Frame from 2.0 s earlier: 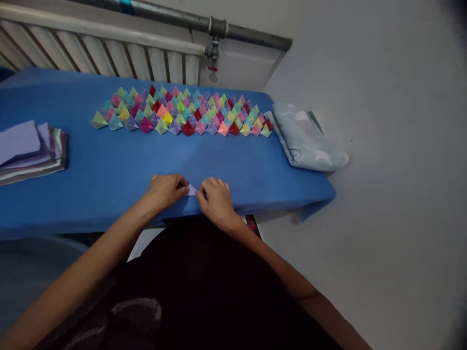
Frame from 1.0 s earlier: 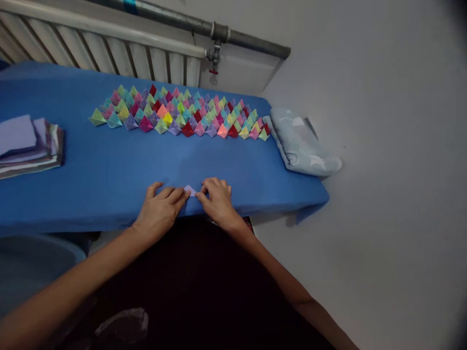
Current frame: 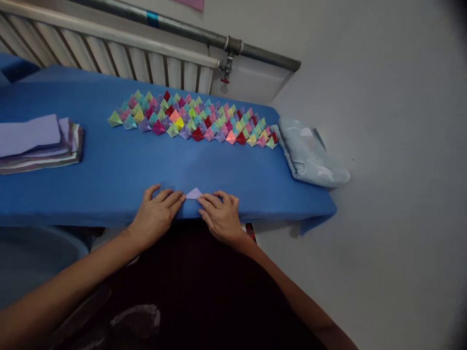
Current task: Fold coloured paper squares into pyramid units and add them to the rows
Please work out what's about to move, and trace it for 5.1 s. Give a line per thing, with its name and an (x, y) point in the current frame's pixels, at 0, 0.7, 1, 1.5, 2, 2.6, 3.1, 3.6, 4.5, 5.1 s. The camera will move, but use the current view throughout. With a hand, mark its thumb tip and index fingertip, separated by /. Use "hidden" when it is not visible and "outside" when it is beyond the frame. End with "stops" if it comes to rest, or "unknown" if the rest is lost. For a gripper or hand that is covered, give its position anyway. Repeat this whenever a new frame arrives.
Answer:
small lilac folded origami paper: (194, 194) (196, 193) (201, 196) (200, 194) (199, 195) (202, 191) (205, 185) (205, 185) (202, 184) (202, 189)
left hand: (170, 203)/(187, 197) (182, 194)/(193, 188) (198, 196)/(200, 196) (196, 193)/(199, 194) (195, 196)/(198, 195) (199, 194)/(199, 188) (204, 191)/(204, 180) (200, 190)/(203, 182) (200, 186)/(202, 181) (204, 191)/(199, 185)
right hand: (200, 209)/(196, 199) (200, 209)/(196, 198) (207, 205)/(202, 196) (217, 197)/(210, 192) (213, 198)/(208, 193) (205, 194)/(203, 189) (205, 188)/(204, 180) (206, 190)/(200, 180) (209, 187)/(201, 181) (207, 192)/(201, 187)

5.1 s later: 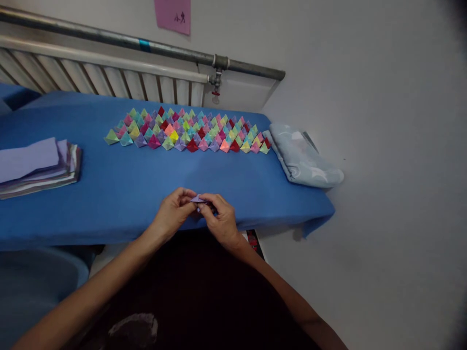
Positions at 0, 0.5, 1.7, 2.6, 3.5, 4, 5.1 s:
small lilac folded origami paper: (198, 200) (199, 201) (202, 207) (201, 201) (202, 209) (205, 203) (199, 214)
left hand: (200, 202)/(195, 196) (198, 201)/(195, 195) (204, 213)/(198, 217) (205, 206)/(195, 216) (202, 204)/(196, 212) (202, 205)/(198, 202) (193, 210)/(199, 213)
right hand: (202, 203)/(196, 198) (209, 202)/(200, 201) (203, 199)/(205, 209) (202, 202)/(206, 211) (205, 205)/(207, 200) (207, 204)/(209, 196) (205, 218)/(195, 215)

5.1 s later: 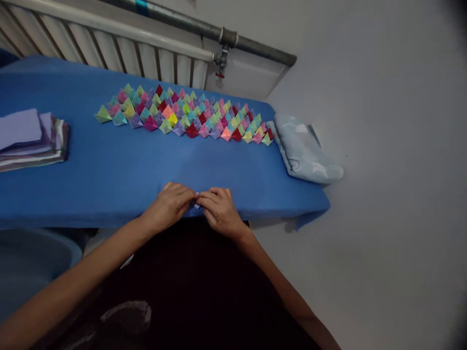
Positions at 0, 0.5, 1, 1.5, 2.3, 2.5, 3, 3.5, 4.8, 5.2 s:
left hand: (191, 197)/(196, 201) (195, 204)/(195, 204) (196, 202)/(196, 202) (196, 196)/(191, 201) (194, 193)/(187, 199) (196, 195)/(197, 196) (182, 207)/(198, 201) (181, 208)/(194, 202) (195, 195)/(198, 196) (189, 199)/(188, 200)
right hand: (203, 206)/(193, 203) (201, 205)/(198, 202) (202, 202)/(199, 202) (202, 197)/(201, 200) (202, 194)/(204, 200) (204, 193)/(205, 199) (203, 193)/(206, 199) (198, 196)/(202, 196) (216, 189)/(215, 188) (217, 189)/(215, 189)

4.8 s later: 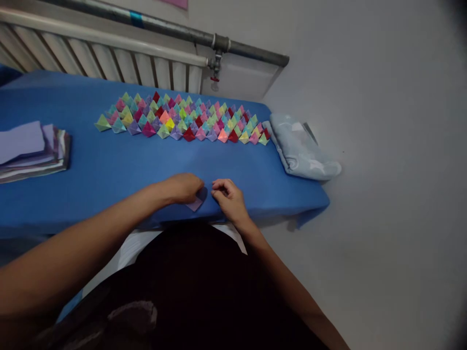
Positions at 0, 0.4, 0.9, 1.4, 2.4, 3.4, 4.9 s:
small lilac folded origami paper: (196, 201) (188, 204) (199, 188) (198, 199) (194, 203) (195, 201) (193, 199)
left hand: (193, 198)/(196, 198) (187, 201)/(186, 202) (195, 190)/(193, 191) (195, 195)/(195, 199) (189, 207)/(191, 207) (188, 197)/(185, 206) (189, 198)/(185, 204)
right hand: (213, 190)/(213, 189) (214, 190)/(212, 190) (198, 191)/(198, 193) (200, 198)/(197, 198) (198, 207)/(195, 205) (199, 197)/(200, 203) (193, 199)/(200, 200)

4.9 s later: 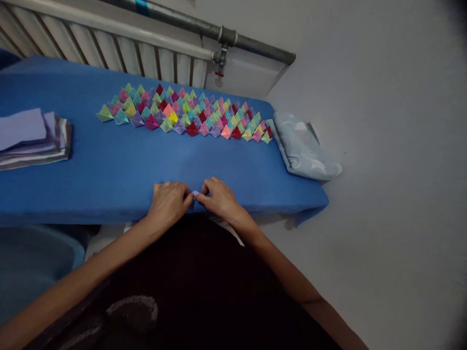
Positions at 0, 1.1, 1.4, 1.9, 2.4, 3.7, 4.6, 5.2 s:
left hand: (192, 193)/(187, 199) (183, 205)/(193, 201) (180, 207)/(192, 203) (182, 207)/(191, 202) (190, 205)/(198, 204) (193, 191)/(195, 188) (193, 187)/(193, 189) (198, 187)/(191, 180)
right hand: (196, 194)/(203, 195) (192, 194)/(200, 196) (194, 194)/(201, 195) (202, 195)/(205, 192) (204, 196)/(207, 191) (201, 193)/(201, 193) (202, 191)/(202, 193) (208, 189)/(206, 193)

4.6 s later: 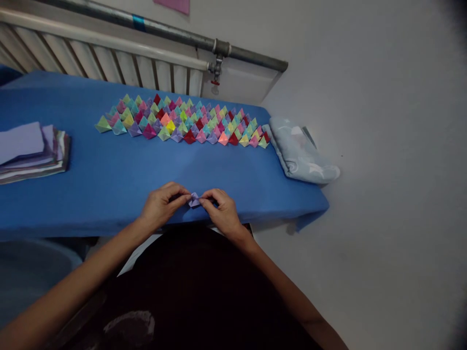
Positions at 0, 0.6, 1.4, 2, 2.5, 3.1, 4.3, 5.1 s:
small lilac folded origami paper: (194, 200) (195, 195) (187, 193) (190, 199) stops
left hand: (190, 196)/(191, 197) (196, 195)/(189, 188) (184, 192)/(185, 182) (187, 198)/(191, 188) (187, 193)/(188, 198) (186, 199)/(192, 193) (186, 197)/(188, 193) (186, 196)/(188, 196)
right hand: (200, 198)/(200, 201) (206, 197)/(204, 201) (194, 204)/(194, 206) (195, 195)/(188, 196) (194, 196)/(188, 198) (194, 194)/(190, 197) (189, 194)/(191, 198) (192, 192)/(192, 200)

